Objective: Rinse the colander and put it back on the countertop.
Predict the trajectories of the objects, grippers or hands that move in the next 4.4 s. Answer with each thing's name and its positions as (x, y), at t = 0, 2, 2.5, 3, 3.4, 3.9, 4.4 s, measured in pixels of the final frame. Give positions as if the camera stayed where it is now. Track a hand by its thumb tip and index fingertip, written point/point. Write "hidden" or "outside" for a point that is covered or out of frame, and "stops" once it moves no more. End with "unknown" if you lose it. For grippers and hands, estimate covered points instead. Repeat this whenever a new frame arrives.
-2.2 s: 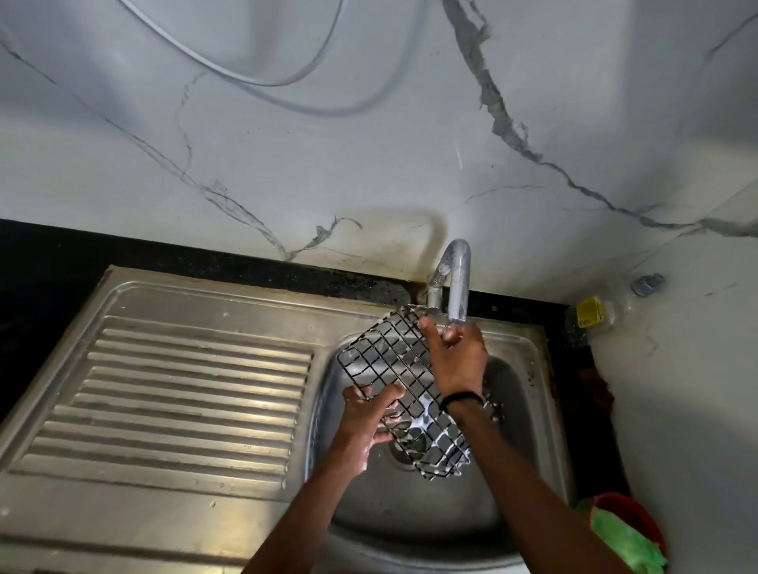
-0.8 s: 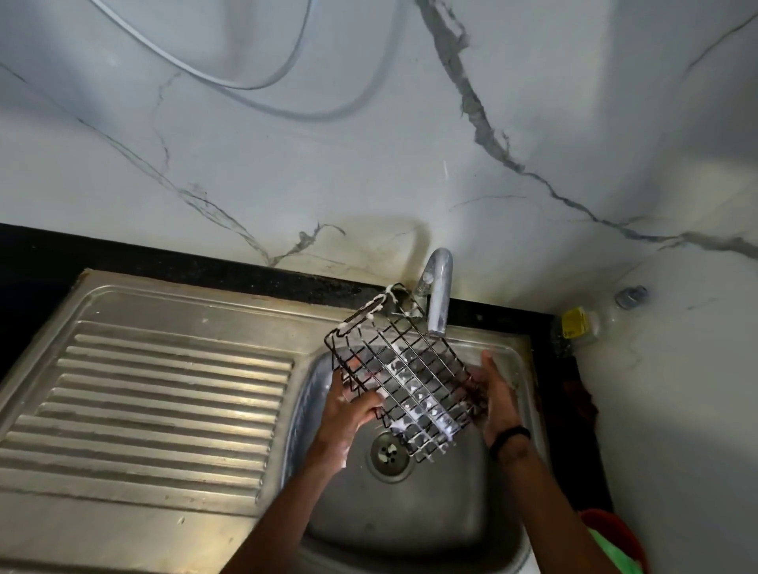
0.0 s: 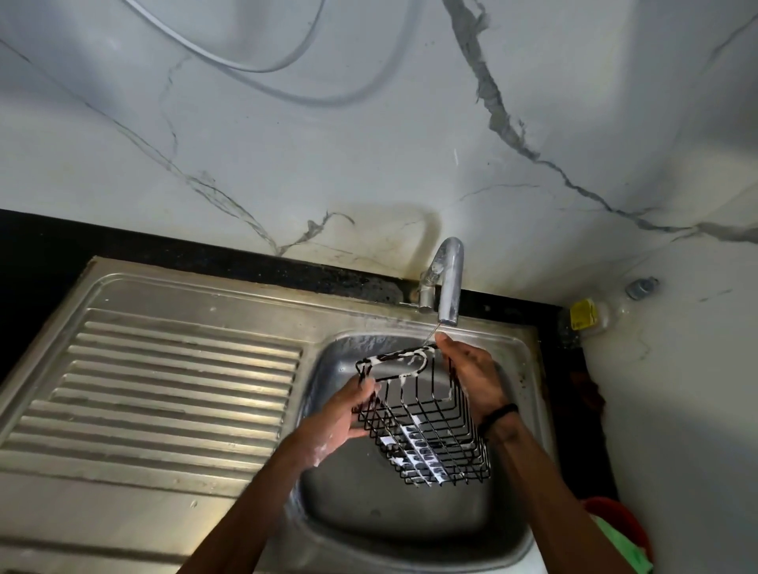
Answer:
black wire basket colander: (423, 414) (465, 442) (467, 457) (471, 452) (452, 440) (431, 406) (429, 394)
left hand: (379, 388)/(374, 370) (423, 309)/(436, 315) (395, 339)/(408, 335) (418, 314)/(435, 319) (423, 359)/(400, 352) (403, 328)/(389, 332) (401, 308)/(387, 318)
right hand: (435, 335)/(428, 350) (498, 380)/(485, 399) (499, 392)/(493, 416) (501, 390)/(494, 415) (455, 350)/(441, 370) (454, 326)/(445, 354) (453, 316)/(450, 347)

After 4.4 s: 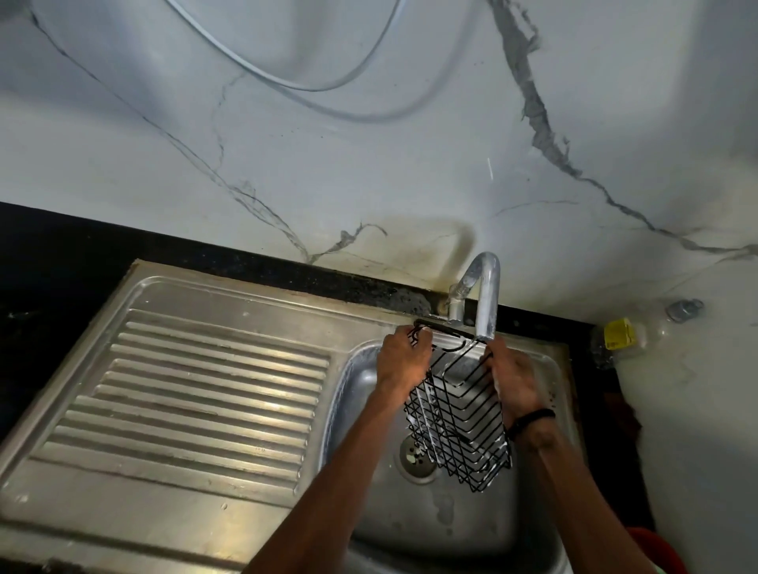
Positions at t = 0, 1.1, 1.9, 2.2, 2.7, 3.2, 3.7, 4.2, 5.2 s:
black wire basket colander: (459, 408) (441, 389) (432, 388) (444, 394) (451, 410) (446, 398) (457, 410) (451, 392) (480, 402)
left hand: (434, 320)/(417, 330) (422, 324)/(414, 329) (425, 312)/(418, 315) (446, 314)/(444, 315) (469, 331)/(465, 326) (453, 331)/(455, 330) (455, 334)/(451, 328) (450, 320)/(441, 311) (407, 346)/(411, 350)
right hand: (486, 330)/(482, 362) (477, 331)/(479, 357) (460, 333)/(452, 350) (467, 344)/(465, 351) (500, 351)/(487, 353) (487, 351)/(477, 351) (501, 359)/(488, 373) (489, 342)/(475, 355) (557, 377)/(545, 389)

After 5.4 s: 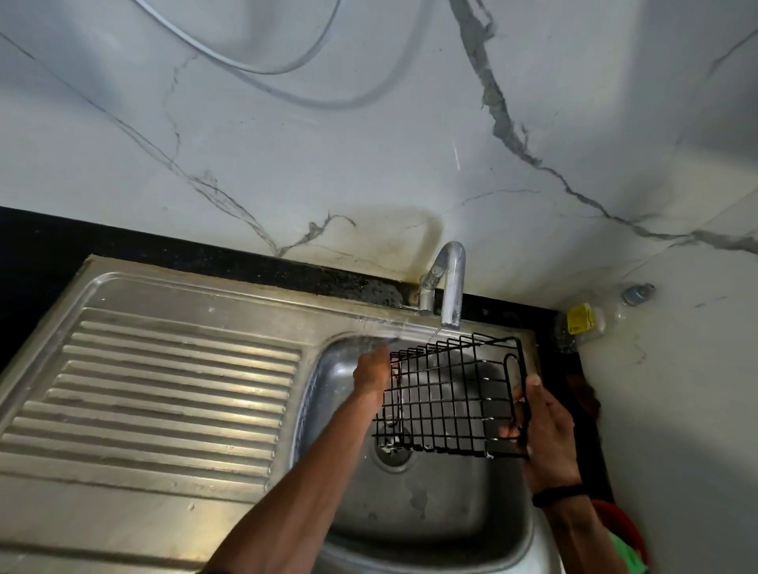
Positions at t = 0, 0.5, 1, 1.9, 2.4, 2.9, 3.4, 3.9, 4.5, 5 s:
black wire basket colander: (452, 396) (437, 404) (451, 420) (449, 423) (439, 423) (432, 408) (410, 400) (401, 394) (399, 394) (405, 393)
left hand: (386, 343)/(394, 352) (379, 338)/(390, 340) (419, 344)/(421, 330) (427, 352)/(412, 351) (430, 377)/(401, 347) (435, 398)/(412, 345) (414, 379)/(383, 333) (407, 377)/(373, 328) (412, 388)/(381, 330) (413, 388)/(385, 334)
right hand: (529, 381)/(510, 396) (499, 376)/(489, 399) (494, 457)/(495, 449) (488, 477)/(474, 466) (478, 392)/(453, 408) (457, 363)/(447, 361) (426, 325)/(417, 343) (419, 325)/(401, 340) (411, 323)/(396, 339) (401, 332)/(393, 348)

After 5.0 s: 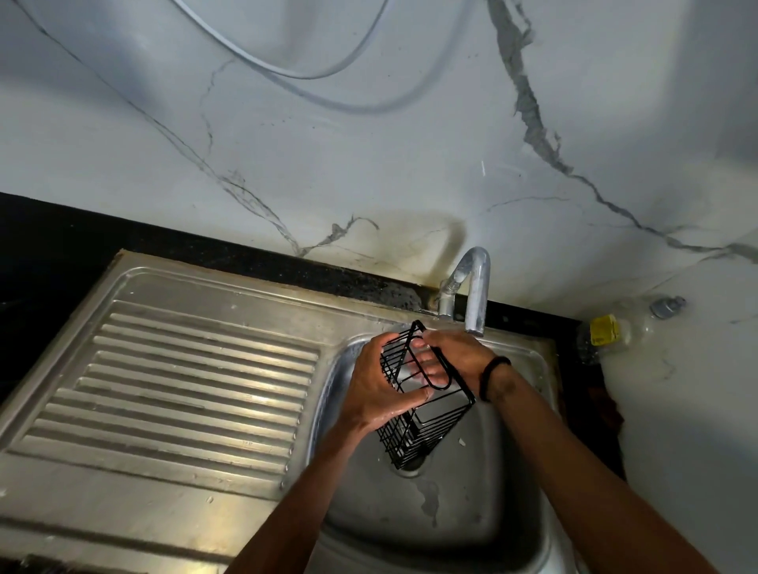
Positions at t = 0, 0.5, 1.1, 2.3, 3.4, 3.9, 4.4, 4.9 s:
black wire basket colander: (424, 398) (460, 405) (465, 409) (423, 418) (434, 381) (422, 366) (422, 369) (408, 357)
left hand: (432, 393)/(405, 338) (462, 322)/(468, 318) (397, 332)/(395, 348) (417, 321)/(416, 354) (368, 339)/(385, 359) (352, 358)/(372, 380) (344, 377)/(371, 387) (335, 372)/(357, 383)
right hand: (421, 336)/(412, 352) (508, 378)/(491, 384) (549, 394)/(533, 402) (413, 333)/(429, 354) (427, 382)/(461, 345) (438, 345)/(468, 327) (417, 416)/(426, 366) (479, 347)/(466, 350)

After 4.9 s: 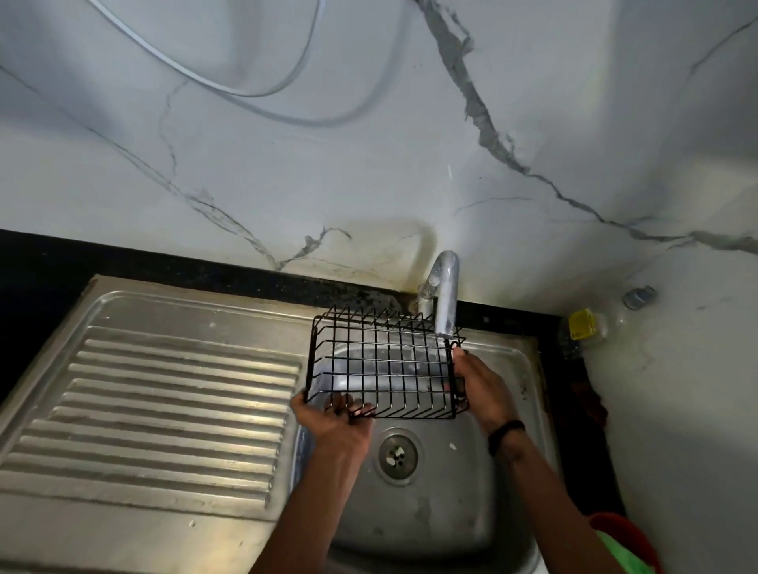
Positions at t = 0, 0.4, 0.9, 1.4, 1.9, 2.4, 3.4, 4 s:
black wire basket colander: (385, 365) (386, 369) (395, 388) (434, 387) (410, 364) (422, 348) (422, 386) (421, 388)
left hand: (313, 385)/(336, 393) (311, 389)/(338, 394) (318, 394)/(336, 410) (350, 364)/(367, 383) (328, 350)/(346, 363) (346, 332)/(361, 346) (355, 364)/(360, 382) (352, 370)/(362, 391)
right hand: (455, 350)/(443, 354) (450, 348)/(443, 356) (458, 378)/(454, 382) (489, 416)/(496, 413) (470, 387)/(472, 373) (484, 362)/(496, 347) (486, 398)/(491, 382) (481, 402)/(492, 382)

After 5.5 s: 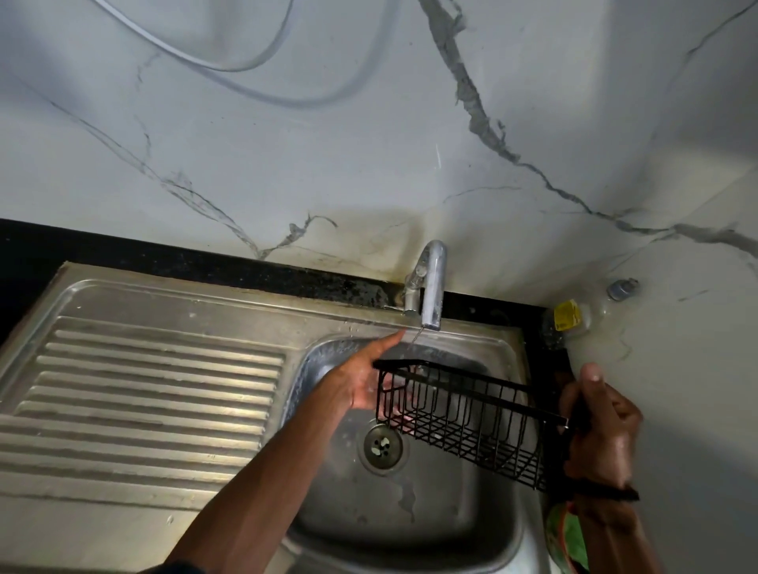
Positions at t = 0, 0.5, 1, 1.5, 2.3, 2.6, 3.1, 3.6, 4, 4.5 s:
black wire basket colander: (468, 420) (419, 429) (400, 395) (391, 387) (437, 369) (429, 374) (425, 367) (386, 403) (356, 423) (349, 428)
left hand: (413, 336)/(403, 362) (367, 394)/(378, 374) (367, 383)/(359, 333) (349, 350)/(334, 327) (368, 345)/(364, 324) (356, 335)/(358, 324) (367, 333)/(356, 328) (332, 340)/(332, 360) (309, 400)/(323, 410) (319, 409)/(295, 410)
right hand: (587, 367)/(567, 416) (434, 362)/(430, 379) (413, 336)/(408, 328) (406, 329)/(392, 333) (396, 351)/(388, 354) (416, 330)/(398, 334) (336, 427)/(354, 383) (432, 448)/(430, 425) (417, 376)/(420, 364) (408, 389)/(402, 378)

